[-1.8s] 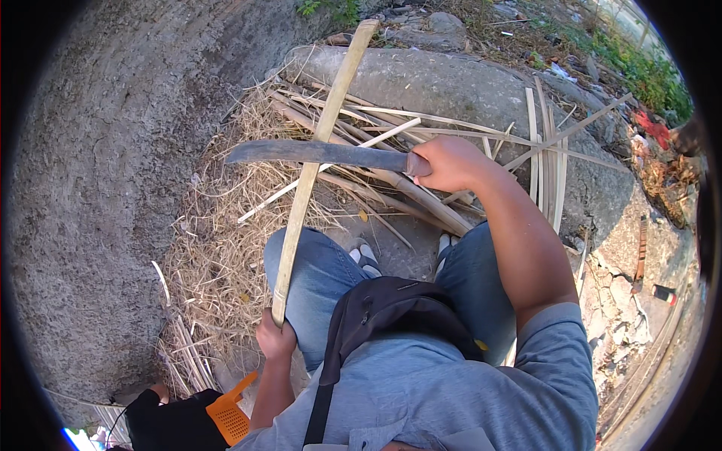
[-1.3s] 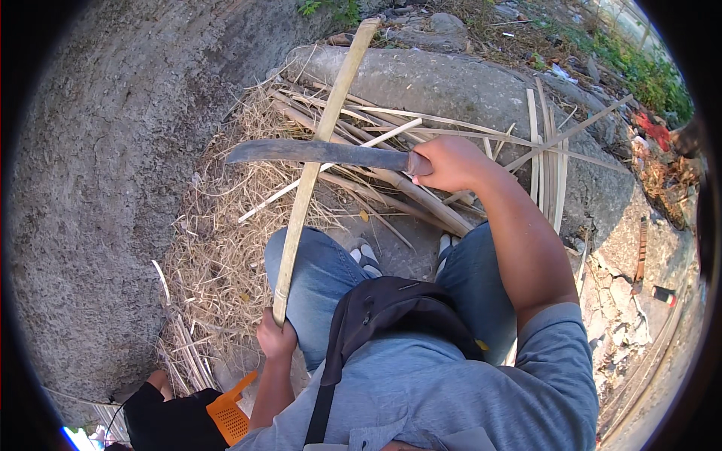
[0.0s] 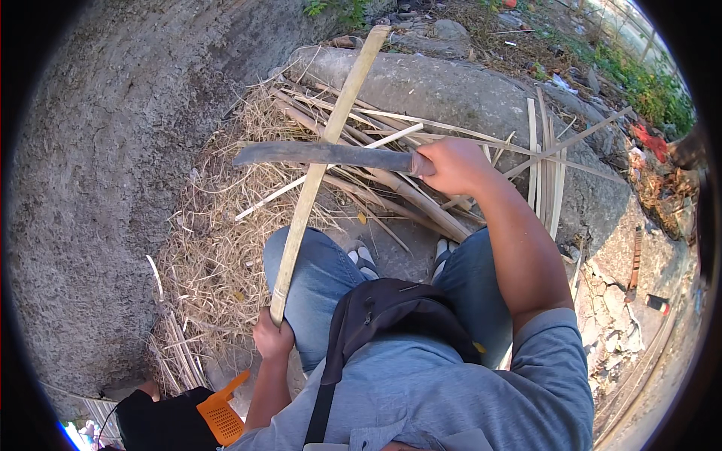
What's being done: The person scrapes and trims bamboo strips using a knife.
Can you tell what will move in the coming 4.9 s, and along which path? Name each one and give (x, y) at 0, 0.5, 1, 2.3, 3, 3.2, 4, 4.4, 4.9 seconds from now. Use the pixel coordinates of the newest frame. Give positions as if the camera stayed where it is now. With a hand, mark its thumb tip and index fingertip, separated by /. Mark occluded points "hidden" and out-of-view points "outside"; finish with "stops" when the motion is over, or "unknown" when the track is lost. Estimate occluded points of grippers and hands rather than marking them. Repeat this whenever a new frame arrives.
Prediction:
long flat bamboo strip: (316, 171) (313, 169) (314, 170) (314, 168) (299, 175) (293, 176) (312, 172) (330, 167) (335, 168)
machete with wooden handle: (336, 154) (323, 179) (317, 192) (324, 140) (285, 155) (264, 177) (294, 190) (335, 145) (319, 218)
right hand: (427, 178)/(427, 168) (422, 184)/(415, 176) (413, 195)/(409, 188) (409, 181)/(422, 170) (373, 184)/(387, 167) (362, 193)/(367, 178) (393, 205)/(393, 192) (423, 179)/(425, 170) (409, 214)/(407, 204)

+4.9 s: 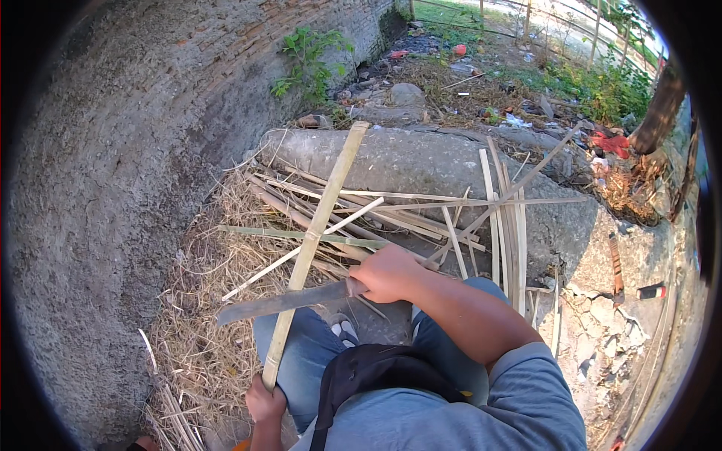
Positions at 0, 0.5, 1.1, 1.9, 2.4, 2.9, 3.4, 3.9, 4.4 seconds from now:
machete with wooden handle: (293, 300) (305, 232) (320, 193) (308, 215) (292, 247) (288, 278) (312, 208) (293, 278) (293, 260)
right hand: (371, 289)/(368, 280) (377, 261)/(379, 252) (378, 241)/(381, 234) (374, 254)/(378, 244) (369, 265)/(373, 253) (369, 276)/(368, 268) (378, 250)/(385, 239) (373, 278)/(371, 268) (370, 272)/(376, 258)

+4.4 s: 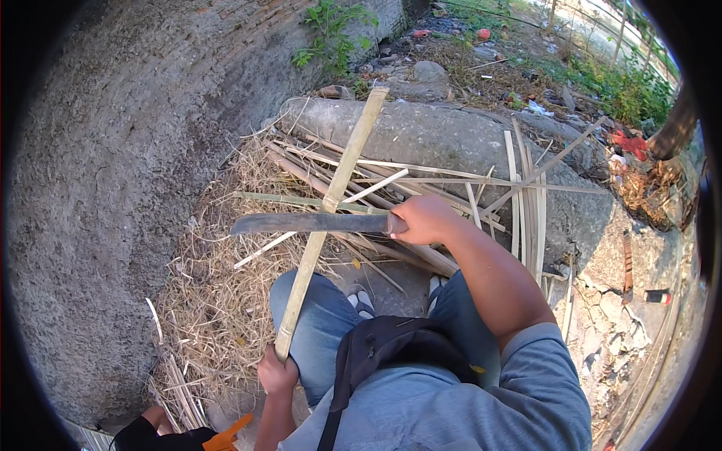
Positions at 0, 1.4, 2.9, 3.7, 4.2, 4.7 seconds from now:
machete with wooden handle: (319, 222) (317, 221) hidden (326, 227) (330, 210) (334, 202)

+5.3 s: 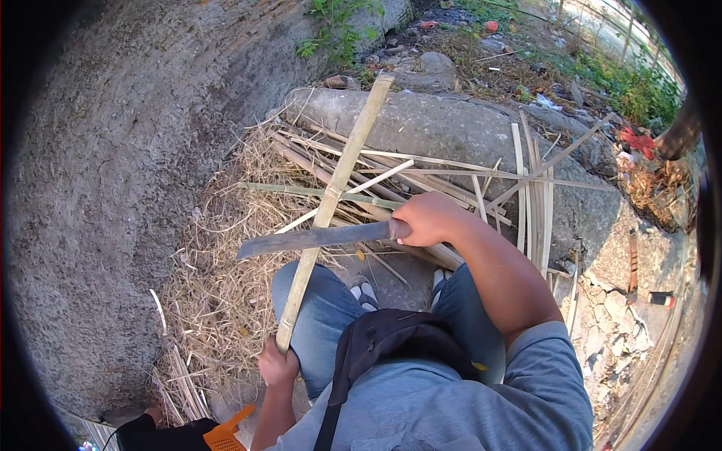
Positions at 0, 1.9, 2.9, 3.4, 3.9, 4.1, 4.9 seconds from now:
machete with wooden handle: (325, 236) (326, 232) (323, 233) (322, 233) (321, 235) (321, 237) (332, 197)
right hand: (407, 242)/(408, 228) (408, 242)/(410, 224) (407, 243)/(409, 226) (407, 243)/(408, 226) (405, 243)/(409, 226) (407, 243)/(407, 226) (415, 226)/(418, 213)

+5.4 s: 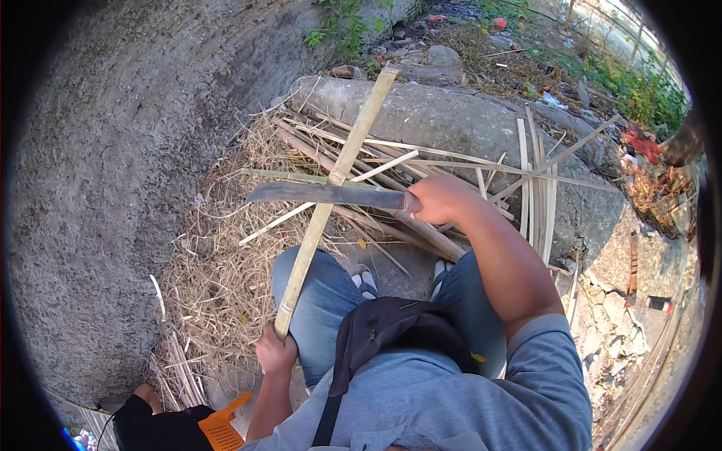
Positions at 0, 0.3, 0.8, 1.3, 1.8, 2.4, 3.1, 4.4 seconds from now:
machete with wooden handle: (335, 195) (328, 223) (326, 232) (332, 207) (349, 166) (347, 179) (343, 184) (330, 216)
right hand: (418, 220)/(418, 206) (411, 232)/(411, 218) (409, 237)/(410, 222) (415, 230)/(416, 215) (418, 210)/(426, 197) (419, 215)/(427, 200) (420, 218)/(426, 203) (412, 230)/(417, 213)

